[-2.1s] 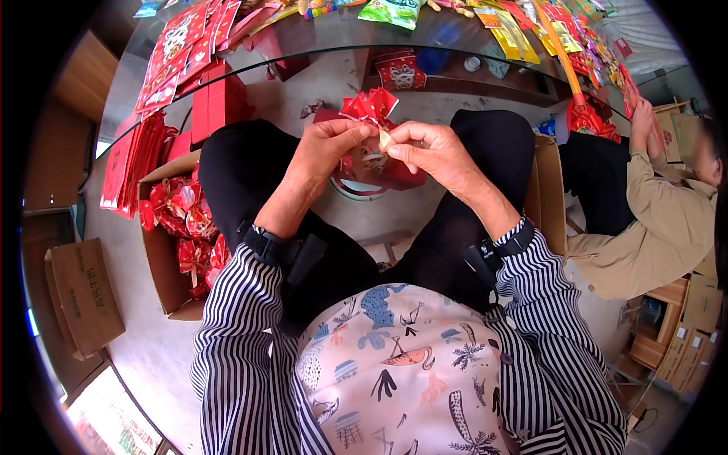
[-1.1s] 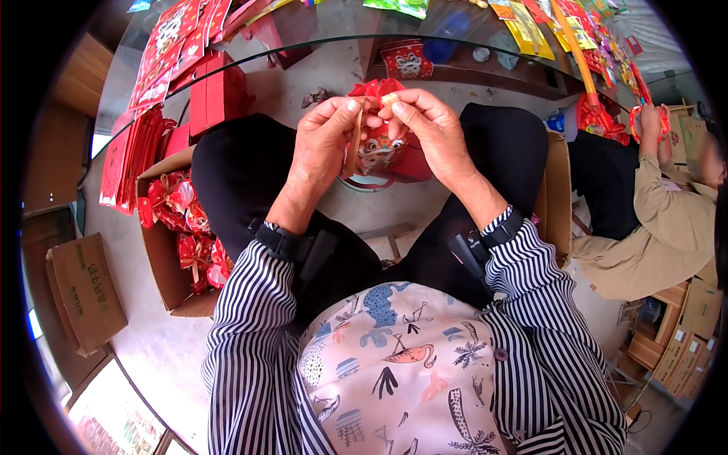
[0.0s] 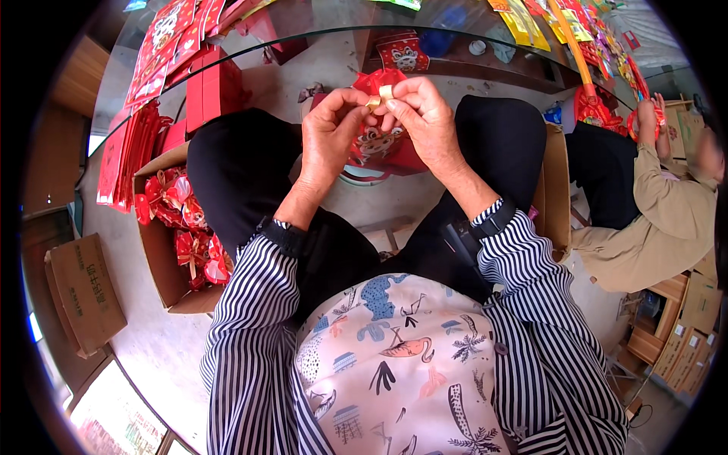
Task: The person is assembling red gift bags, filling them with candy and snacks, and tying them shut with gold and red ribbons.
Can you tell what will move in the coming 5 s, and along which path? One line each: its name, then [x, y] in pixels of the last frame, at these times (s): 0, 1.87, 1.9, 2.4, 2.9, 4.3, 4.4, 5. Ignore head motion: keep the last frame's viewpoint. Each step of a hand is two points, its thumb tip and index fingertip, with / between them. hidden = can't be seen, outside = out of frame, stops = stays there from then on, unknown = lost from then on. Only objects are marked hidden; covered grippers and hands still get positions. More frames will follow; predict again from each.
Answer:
left hand: [366, 105]/[372, 98] [373, 105]/[372, 106] [374, 106]/[372, 106] [381, 127]/[383, 115] [381, 119]/[386, 106] [378, 102]/[378, 105] [368, 95]/[370, 99] [357, 96]/[357, 101]
right hand: [389, 99]/[387, 93] [386, 104]/[387, 105] [387, 104]/[387, 105] [393, 113]/[396, 108] [389, 120]/[396, 115] [392, 118]/[398, 118] [396, 122]/[401, 122] [418, 108]/[419, 106]

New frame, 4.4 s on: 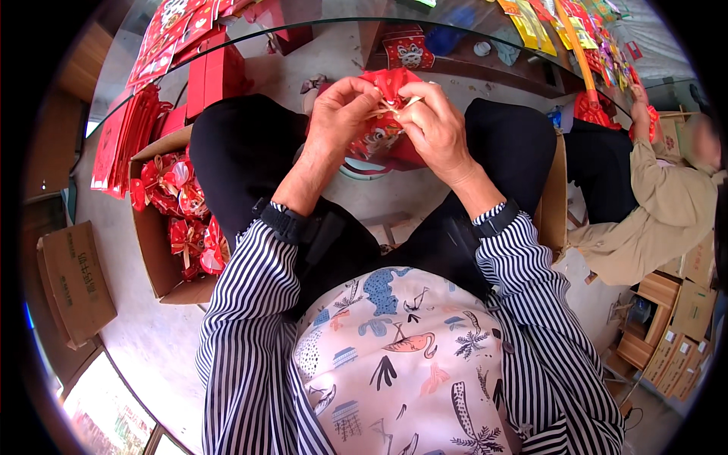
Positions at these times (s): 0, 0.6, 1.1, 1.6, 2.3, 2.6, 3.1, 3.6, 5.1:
red gift bag with gold ribbon: [382, 121] [381, 114] [387, 113] [387, 113] [392, 111] stops
left hand: [376, 85]/[378, 90] [364, 86]/[364, 91] [391, 116]/[383, 115] [386, 113]/[381, 116] [386, 111]/[381, 116] [387, 111]/[382, 115] [388, 106]/[383, 112] [380, 97]/[382, 106] [389, 94]/[379, 111]
right hand: [403, 113]/[408, 114] [425, 101]/[426, 99] [405, 112]/[404, 115] [411, 111]/[409, 113] [414, 115]/[416, 108] [426, 107]/[426, 102] [414, 112]/[411, 113] [416, 108]/[414, 108] [414, 111]/[414, 116]

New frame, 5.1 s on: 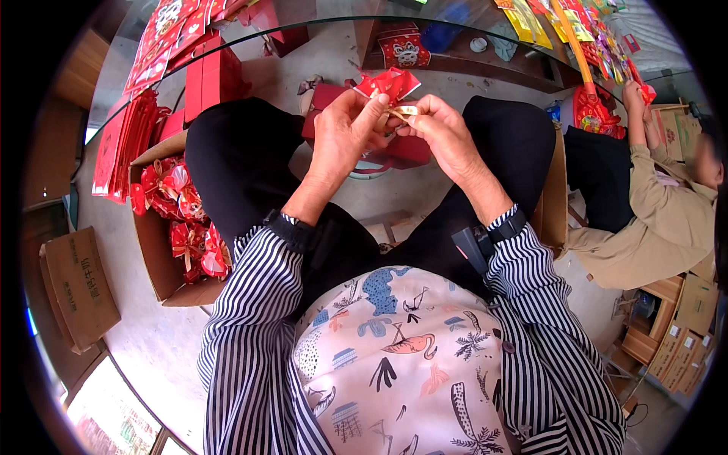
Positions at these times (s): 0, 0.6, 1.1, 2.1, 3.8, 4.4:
red gift bag with gold ribbon: [388, 107] [389, 106] [387, 112] [386, 115] [388, 135] [403, 125]
left hand: [385, 93]/[376, 111] [389, 100]/[372, 91] [373, 97]/[369, 96] [364, 100]/[366, 103] [376, 132]/[369, 117] [364, 127]/[363, 117]
right hand: [412, 110]/[411, 115] [398, 116]/[405, 99] [400, 110]/[405, 112] [430, 94]/[424, 100] [401, 115]/[396, 108] [434, 81]/[422, 81]

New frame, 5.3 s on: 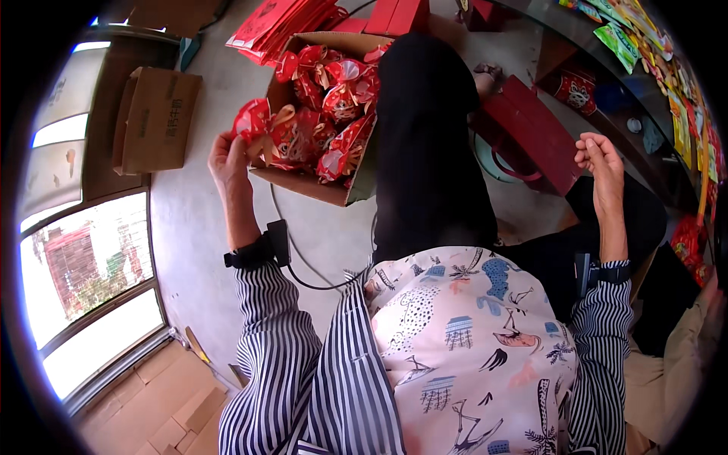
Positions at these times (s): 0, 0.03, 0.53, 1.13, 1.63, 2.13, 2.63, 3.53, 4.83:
red gift bag with gold ribbon: [284, 134] [287, 136] [300, 161] [335, 159] stops
red gift bag with white lining: outside outside outside outside outside outside outside [561, 108] [557, 135]
left hand: [238, 132]/[241, 130] [242, 136]/[245, 134] [274, 165]/[272, 163] [287, 72]/[287, 71] outside outside outside [548, 89]/[556, 103] [552, 141]/[552, 124]
right hand: [589, 137]/[581, 132] [589, 137]/[581, 132] [587, 138]/[578, 134] [598, 137]/[590, 135] [582, 137]/[574, 135] [575, 142]/[570, 140] [608, 133]/[581, 127] [573, 137]/[576, 112] [564, 143]/[580, 112]

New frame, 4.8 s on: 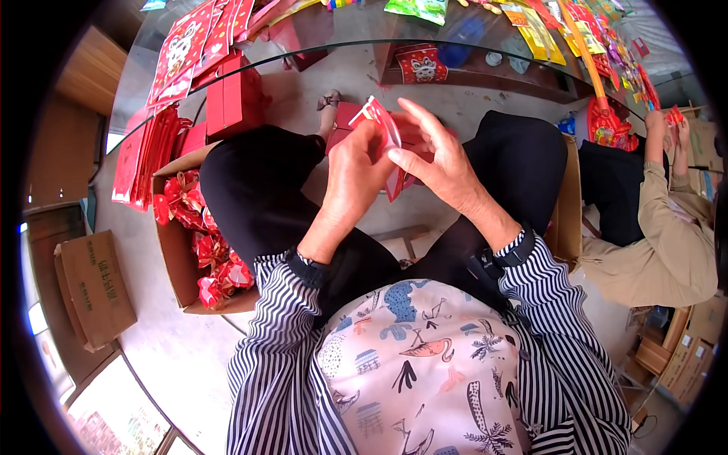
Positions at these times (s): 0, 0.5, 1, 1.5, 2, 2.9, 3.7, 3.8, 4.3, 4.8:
red gift bag with white lining: [387, 142] [389, 143] [380, 144] [393, 158] [380, 155] [374, 157] [399, 147] [399, 148] [403, 159] [409, 162]
green and white snack packet: [416, 8] [416, 8] [416, 8] [416, 8] [416, 8] outside [476, 94] [471, 101] [432, 128] hidden
left hand: [391, 148]/[382, 132] [377, 155]/[369, 143] [404, 180]/[405, 170] [387, 178]/[387, 168] [348, 141]/[345, 138] [348, 139]/[344, 133] [377, 119]/[367, 127] [378, 119]/[368, 127] [392, 127]/[382, 130] [389, 129]/[381, 135]
right hand: [396, 146]/[401, 101] [431, 150]/[424, 131] [418, 189]/[413, 186] [392, 188]/[394, 180] [436, 114]/[421, 105] [442, 6]/outside [533, 110]/[524, 97] [526, 117]/[518, 105] [454, 147]/[455, 140] [440, 149]/[451, 126]

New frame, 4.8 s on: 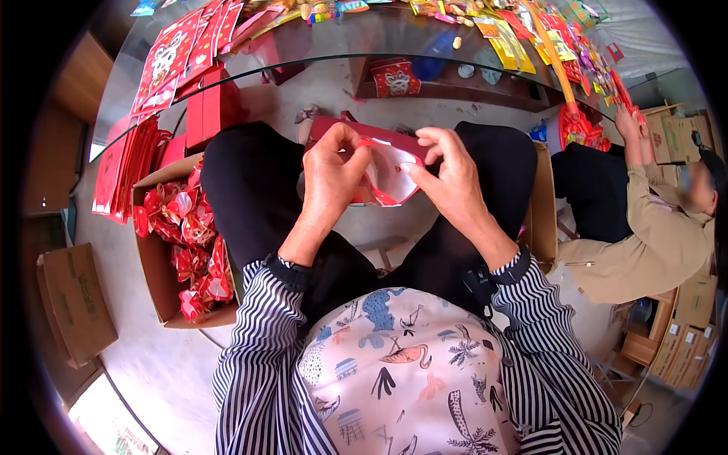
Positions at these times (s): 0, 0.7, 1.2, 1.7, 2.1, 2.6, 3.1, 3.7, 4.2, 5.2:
handful of small candies and peanuts: hidden hidden hidden [444, 17] [438, 10] [444, 7] [465, 10] [412, 168] hidden hidden
left hand: [365, 140]/[358, 146] [356, 150]/[356, 133] [364, 149]/[365, 138] [359, 152]/[361, 141] [359, 152]/[361, 143] [355, 151]/[356, 142] [360, 148]/[362, 140] [362, 142]/[364, 134] [358, 140]/[359, 134] [368, 156]/[362, 153]
right hand: [414, 158]/[425, 136] [417, 115]/[417, 112] [448, 44]/[450, 34] [432, 21]/[445, 6] [426, 18]/[439, 9] [435, 13]/[442, 5] [457, 13]/[461, 4] [414, 144]/[389, 153] [413, 184]/[403, 150] [427, 17]/[428, 4]

